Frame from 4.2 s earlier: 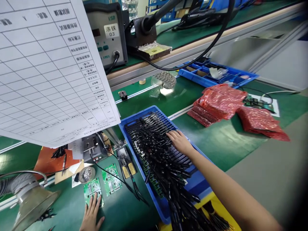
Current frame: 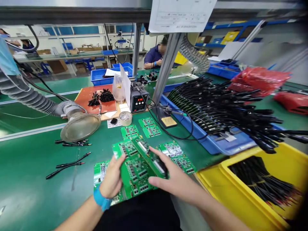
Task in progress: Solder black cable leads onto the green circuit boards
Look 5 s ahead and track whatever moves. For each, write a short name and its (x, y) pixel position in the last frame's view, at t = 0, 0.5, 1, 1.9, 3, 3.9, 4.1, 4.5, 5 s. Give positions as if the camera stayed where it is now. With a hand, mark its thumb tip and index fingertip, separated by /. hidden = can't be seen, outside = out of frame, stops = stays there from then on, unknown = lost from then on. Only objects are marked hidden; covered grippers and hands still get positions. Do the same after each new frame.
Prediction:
stack of green circuit boards: (152, 158) (192, 153) (200, 153) (188, 145) stops
green circuit board: (178, 158) (178, 155) (178, 153) (172, 155) stops
green circuit board: (131, 164) (108, 141) stops
bundle of black cables with yellow tips: hidden hidden hidden outside (137, 176) (66, 153) (66, 152) (67, 150) (68, 147)
bundle of black cables with red tips: hidden hidden hidden hidden hidden hidden (280, 190) (242, 207) outside
left hand: (121, 151)/(126, 146) (113, 139)/(103, 131) (188, 181)/(185, 163) (182, 188)/(188, 175) (131, 194)/(133, 183) (61, 164)/(69, 155) unknown
right hand: (154, 179)/(155, 149) (196, 164)/(197, 149) (203, 161)/(208, 151) outside (127, 178)/(130, 178) (205, 179)/(193, 164) outside/(297, 194) unknown

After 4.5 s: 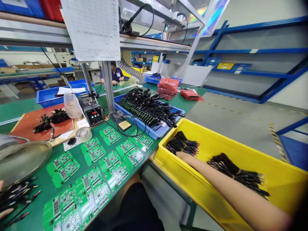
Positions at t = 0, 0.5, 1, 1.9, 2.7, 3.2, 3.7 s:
bundle of black cables with red tips: (159, 167) (120, 213) (45, 222) (43, 222) outside outside outside
yellow rubber band: hidden (127, 184) (39, 217) (22, 216) (52, 86) hidden hidden

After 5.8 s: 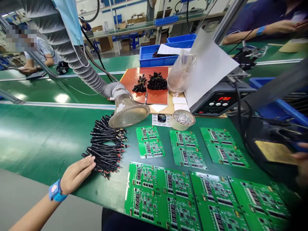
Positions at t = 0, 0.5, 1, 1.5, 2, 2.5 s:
soldering iron: hidden hidden (215, 220) (201, 216) (198, 213) (197, 211)
black cable lead: hidden (111, 157) (143, 172) (148, 175) (147, 178) (146, 178)
left hand: (88, 169)/(95, 165) (110, 160)/(117, 149) (140, 174)/(147, 169) (146, 174)/(150, 169) stops

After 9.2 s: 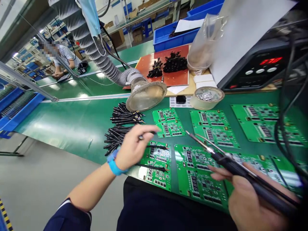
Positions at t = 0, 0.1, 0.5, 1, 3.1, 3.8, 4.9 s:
soldering iron: hidden (240, 165) (241, 165) (253, 181) hidden (225, 185) (226, 185)
black cable lead: (147, 135) (165, 143) (183, 153) (185, 159) (160, 161) (161, 158) (163, 155)
left hand: (147, 133)/(152, 125) (169, 143)/(175, 137) (193, 155)/(196, 148) (197, 157)/(200, 149) (161, 160)/(165, 157) (163, 160)/(168, 158) (163, 156)/(168, 155)

